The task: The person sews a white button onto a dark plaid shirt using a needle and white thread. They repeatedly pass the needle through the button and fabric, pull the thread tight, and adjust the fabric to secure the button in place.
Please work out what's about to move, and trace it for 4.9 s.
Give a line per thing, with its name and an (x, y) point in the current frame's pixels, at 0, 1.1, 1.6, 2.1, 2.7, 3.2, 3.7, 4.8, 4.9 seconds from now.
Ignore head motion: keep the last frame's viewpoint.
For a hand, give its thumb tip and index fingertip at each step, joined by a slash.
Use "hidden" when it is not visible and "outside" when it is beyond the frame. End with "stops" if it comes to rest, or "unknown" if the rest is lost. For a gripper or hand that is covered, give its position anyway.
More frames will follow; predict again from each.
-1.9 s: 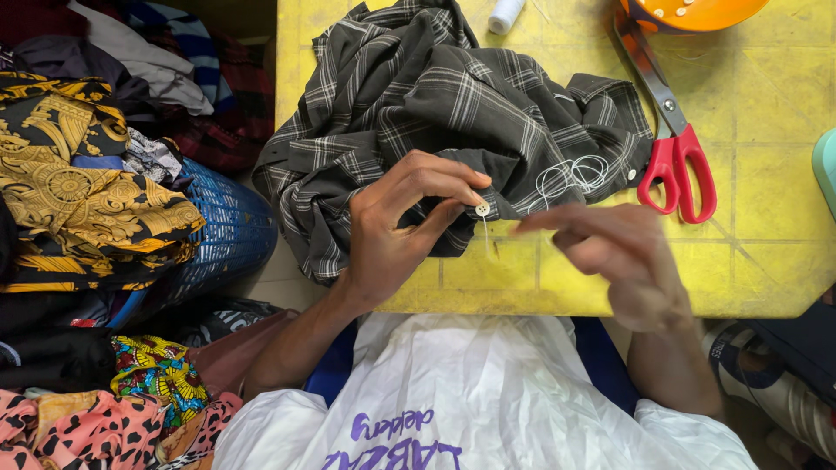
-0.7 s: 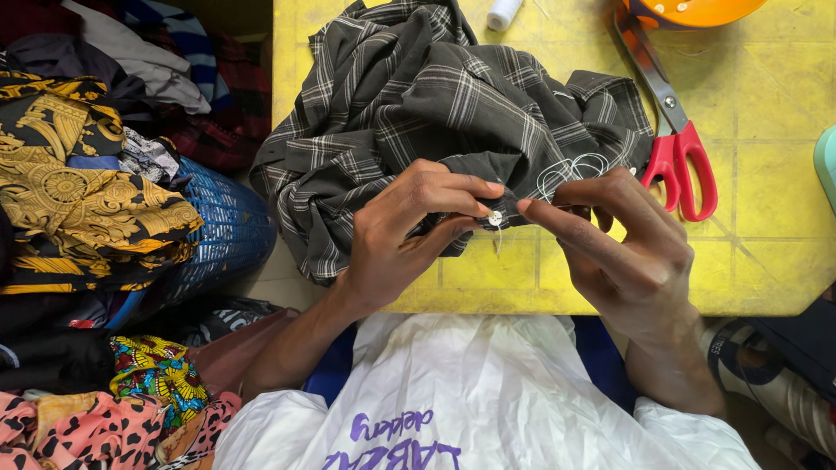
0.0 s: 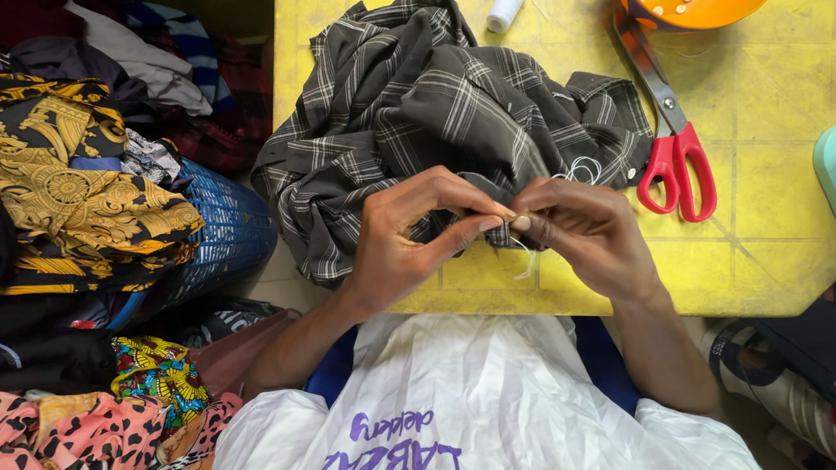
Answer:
white button: (508, 218) (515, 216) (516, 213) (507, 195) (499, 174) (496, 168) hidden (503, 181) (499, 193)
needle with white thread: (516, 240) (520, 225) (521, 220) (519, 174) (555, 220) (502, 217) (509, 193) (500, 201) (491, 230)
left hand: (488, 227)/(490, 212) (491, 230)/(500, 199) (493, 229)/(501, 199) (491, 211)/(499, 185) (484, 191)/(491, 164) (480, 182)/(487, 154) (492, 206)/(505, 173) (486, 197)/(497, 163) (483, 195)/(496, 162)
right hand: (521, 225)/(513, 213) (526, 219)/(508, 221) (526, 227)/(511, 214) (531, 190)/(529, 179) (596, 204)/(595, 191) (523, 260)/(514, 241) (496, 210)/(514, 198) (498, 218)/(502, 214) (495, 255)/(500, 252)

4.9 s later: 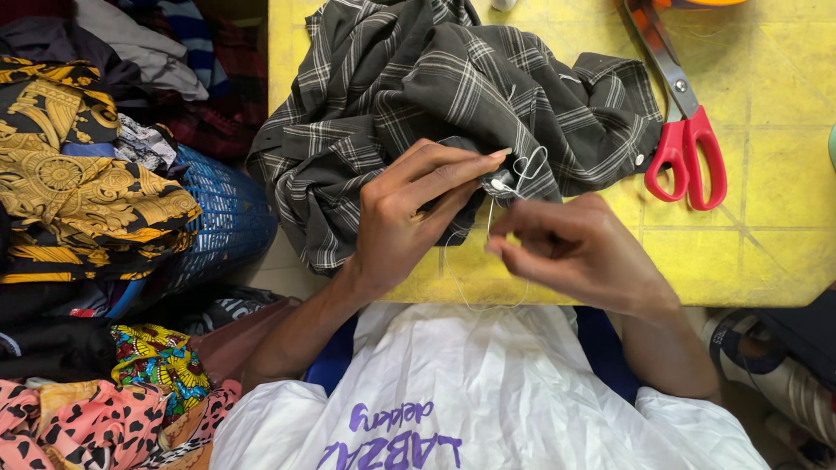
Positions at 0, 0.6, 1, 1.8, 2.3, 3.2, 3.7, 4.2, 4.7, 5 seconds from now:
white button: (499, 183) (492, 177) (486, 181) (480, 191) (465, 181) (489, 178) (484, 177) (487, 177) (479, 176) (484, 185)
needle with white thread: (491, 222) (484, 278) (512, 204) (551, 143) (519, 168) (481, 217) (480, 220) (472, 241) (511, 268) (477, 211)
left hand: (483, 185)/(496, 151) (476, 185)/(481, 166) (471, 181)/(473, 170) (466, 187)/(465, 183) (452, 176)/(449, 172) (468, 188)/(471, 169) (464, 193)/(468, 171) (468, 190)/(469, 169) (461, 188)/(461, 168) (469, 201)/(466, 185)
right hand: (495, 247)/(500, 244) (513, 333)/(512, 314) (538, 180)/(545, 169) (594, 131)/(629, 52) (569, 148)/(565, 137) (492, 253)/(483, 232) (488, 254)/(494, 213) (481, 300)/(471, 288) (623, 450)/(600, 429) (492, 252)/(502, 216)

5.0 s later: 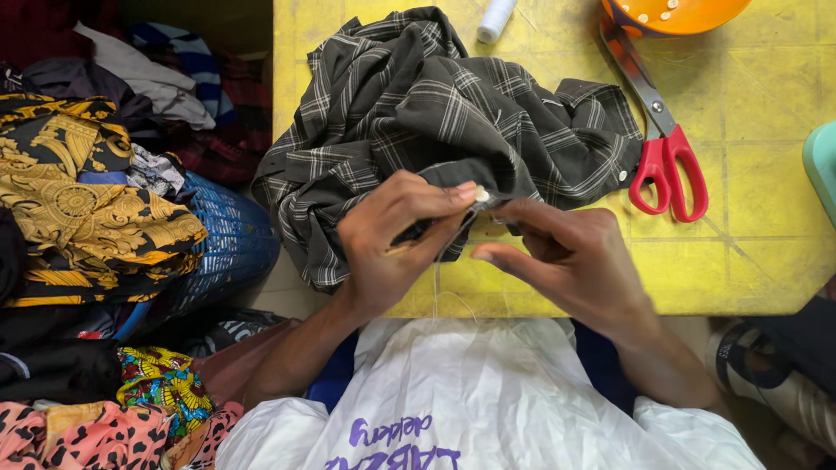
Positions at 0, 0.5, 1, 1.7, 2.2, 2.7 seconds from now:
white button: (481, 195) (460, 153) stops
needle with white thread: (475, 219) (498, 229) (520, 209) (507, 215) (518, 223) (521, 209)
left hand: (467, 210)/(463, 194) (448, 168)/(446, 151) (492, 235)/(504, 175) (461, 193)/(483, 177) (492, 247)/(507, 195) (456, 189)/(458, 144)
right hand: (490, 259)/(499, 224) (515, 268)/(507, 261) (535, 219)/(519, 225) (540, 226)/(522, 235) (542, 231)/(526, 238) (559, 220)/(541, 228)

